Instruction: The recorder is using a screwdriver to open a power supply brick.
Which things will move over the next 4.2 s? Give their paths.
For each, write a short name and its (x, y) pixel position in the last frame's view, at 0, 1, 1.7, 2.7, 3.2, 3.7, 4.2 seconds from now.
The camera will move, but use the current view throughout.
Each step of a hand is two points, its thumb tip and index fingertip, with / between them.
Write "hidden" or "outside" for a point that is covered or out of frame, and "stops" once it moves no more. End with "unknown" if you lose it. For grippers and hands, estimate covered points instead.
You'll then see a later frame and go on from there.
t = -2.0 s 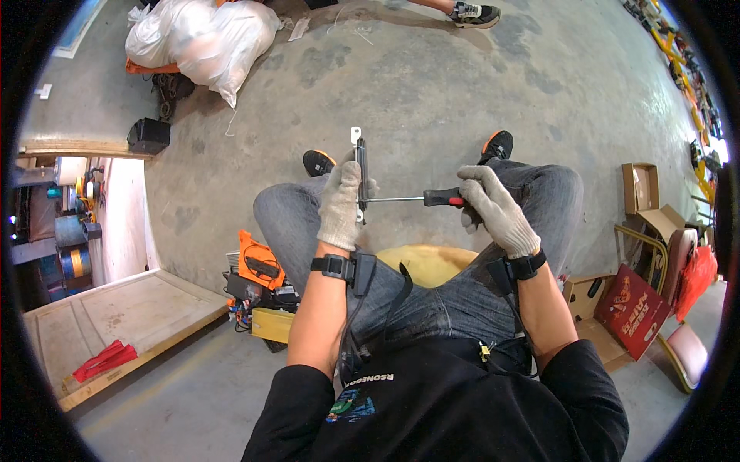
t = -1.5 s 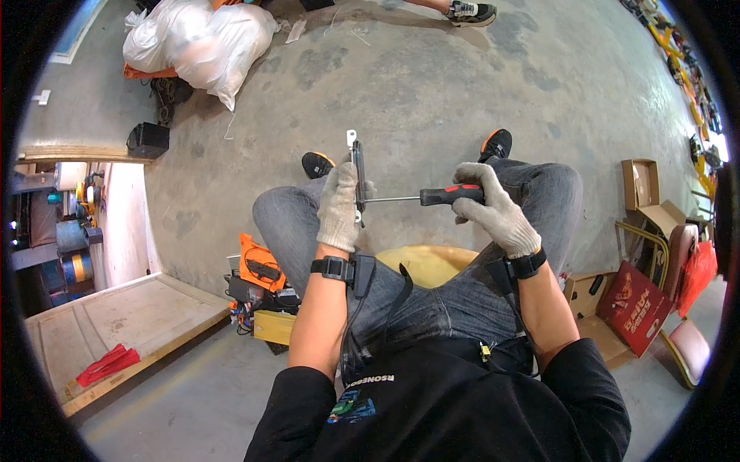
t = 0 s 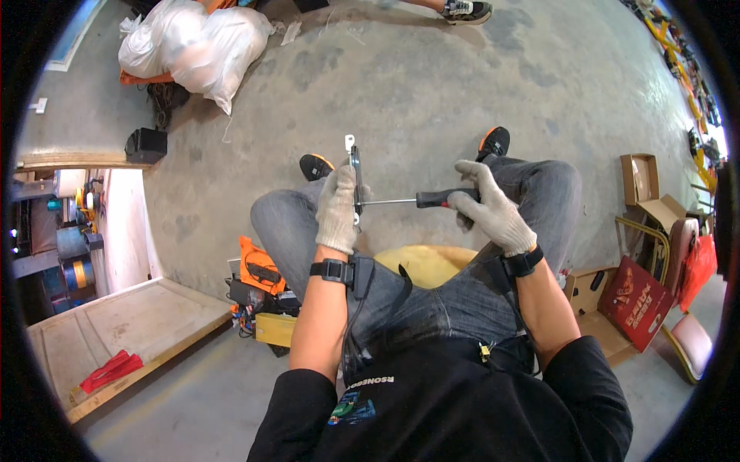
black oval part with metal bracket: (355, 179) (358, 181) (357, 182) (347, 171) (356, 170) (254, 239) hidden
red and black screwdriver: (429, 200) (427, 198) (425, 201) (448, 173) (450, 174) (455, 166) (464, 173)
left hand: (348, 167)/(356, 165) (345, 166)/(354, 171) (337, 168)/(353, 175) (310, 166)/(354, 156) (365, 173)/(369, 151) (277, 176)/(302, 166) (304, 302)/(298, 294)
right hand: (453, 205)/(459, 172) (451, 194)/(456, 177) (451, 201)/(453, 188) (477, 165)/(467, 172) (476, 166)/(466, 170) (470, 154)/(456, 173) (461, 153)/(455, 168)

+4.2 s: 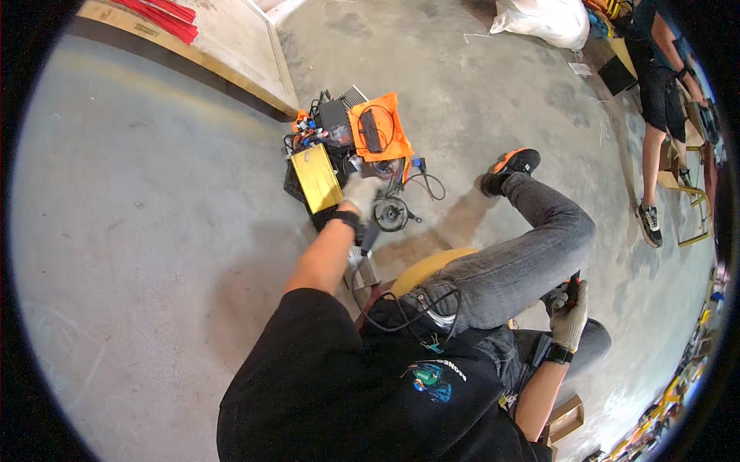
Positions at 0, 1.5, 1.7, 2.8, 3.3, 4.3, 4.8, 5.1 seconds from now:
black oval part with metal bracket: hidden (396, 197) (396, 197) (369, 182) hidden hidden hidden hidden
left hand: (374, 192)/(378, 181) (474, 160)/(470, 140) (341, 159)/(336, 156) (361, 185)/(359, 190) (286, 165)/(285, 166) (369, 214)/(365, 215) (392, 189)/(350, 200) (391, 189)/(346, 200)
right hand: (586, 281)/(572, 280) (587, 269)/(575, 266) (582, 268)/(572, 266) (566, 273)/(565, 269) (566, 269)/(565, 260) (572, 266)/(563, 271) (568, 283)/(559, 288) (557, 297)/(557, 292)

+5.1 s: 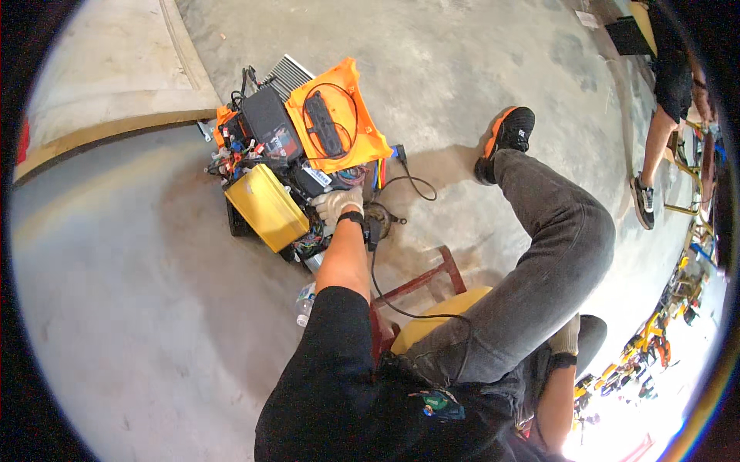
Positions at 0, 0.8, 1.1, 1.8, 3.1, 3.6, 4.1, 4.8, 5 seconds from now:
black power supply brick: (271, 122) (271, 122) (265, 111) (260, 129) hidden hidden hidden (355, 212) (353, 210)
left hand: (360, 180)/(307, 204) (295, 133)/(259, 125) (286, 116)/(240, 116) (266, 120)/(218, 126) unknown
right hand: (557, 301)/(556, 291) (546, 294)/(544, 284) (545, 300)/(544, 292) (561, 275)/(555, 272) (625, 302)/(617, 297) (562, 301)/(555, 302) (533, 306)/(525, 311) unknown

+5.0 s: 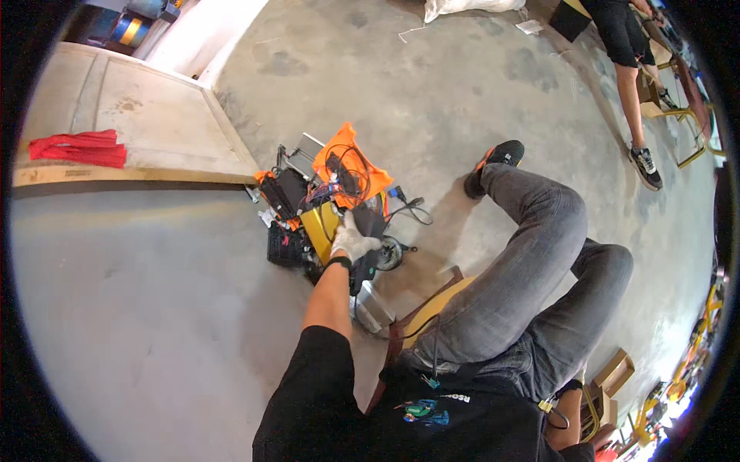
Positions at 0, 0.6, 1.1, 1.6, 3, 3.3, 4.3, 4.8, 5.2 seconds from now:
black power supply brick: (367, 240) (296, 259) (359, 253) (343, 252) (393, 279) (414, 218) (597, 245) (592, 224) (505, 96)
left hand: (377, 246)/(342, 211) (305, 253)/(273, 255) (370, 254)/(341, 228) (354, 255)/(329, 229) (388, 291)/(386, 244) (411, 208)/(406, 196) (631, 239)/(595, 207) (623, 200)/(612, 195) (551, 62)/(516, 57)

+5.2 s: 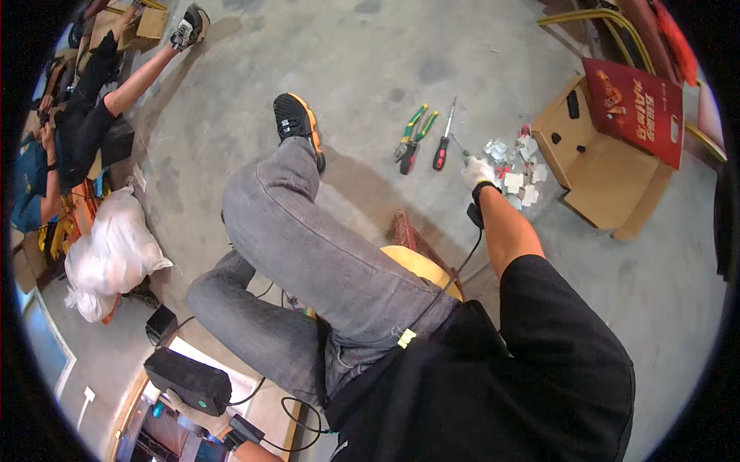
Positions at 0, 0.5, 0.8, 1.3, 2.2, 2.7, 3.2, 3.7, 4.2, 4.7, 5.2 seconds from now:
black power supply brick: (188, 380) (210, 397) (218, 386) (249, 371) (244, 368) (222, 376) (224, 381) (230, 392) (242, 393) (239, 383) (246, 380)
green-handled screwdriver: (466, 156) (459, 151) (454, 147) (446, 142) (242, 362) (204, 439) (223, 411) (240, 387) (254, 367) (241, 423) (267, 420)
left hand: (169, 391)/(171, 372) (195, 406)/(194, 396) (198, 393)/(204, 376) (234, 378)/(239, 362) (235, 384)/(233, 360) (219, 400)/(211, 375) (219, 400)/(204, 379) (214, 406)/(205, 373) (234, 418)/(207, 390) (227, 392)/(206, 367) (236, 386)/(208, 363)
right hand: (466, 169)/(469, 161) (460, 169)/(466, 168) (459, 172)/(466, 174) (445, 161)/(448, 163) (254, 378)/(222, 343) (233, 448)/(210, 434) (250, 399)/(244, 379) (258, 420)/(232, 377) (270, 392)/(241, 351) (257, 426)/(221, 419) (291, 429)/(267, 417)

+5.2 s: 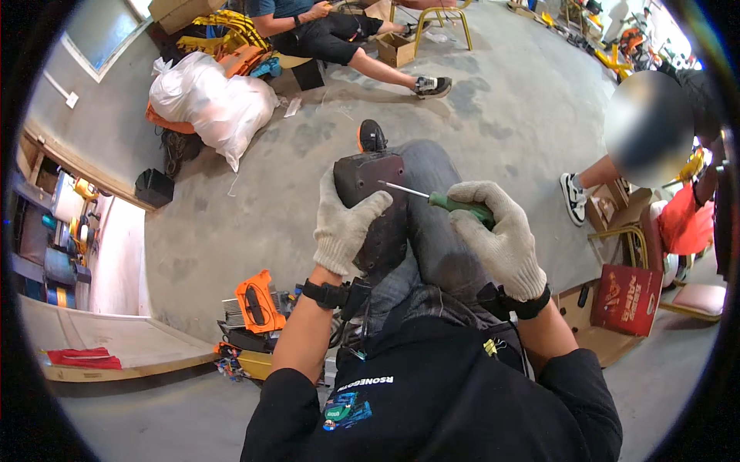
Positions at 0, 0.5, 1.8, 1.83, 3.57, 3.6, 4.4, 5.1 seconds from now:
black power supply brick: (372, 211) (366, 216) (372, 213) (371, 212) (413, 232) (409, 234) (404, 235) (350, 211)
green-handled screwdriver: (444, 202) (412, 214) (415, 200) (416, 201) (480, 211) (477, 213) (472, 192) (416, 175)
left hand: (386, 194)/(357, 175) (373, 202)/(353, 185) (387, 199)/(361, 180) (387, 199)/(359, 181) (418, 226)/(385, 174) (417, 227)/(385, 173) (414, 228)/(386, 172) (370, 209)/(333, 193)
right hand: (457, 220)/(456, 196) (429, 234)/(429, 207) (428, 204)/(440, 195) (430, 206)/(441, 201) (476, 220)/(477, 210) (481, 212)/(481, 210) (488, 178)/(489, 164) (438, 168)/(441, 173)

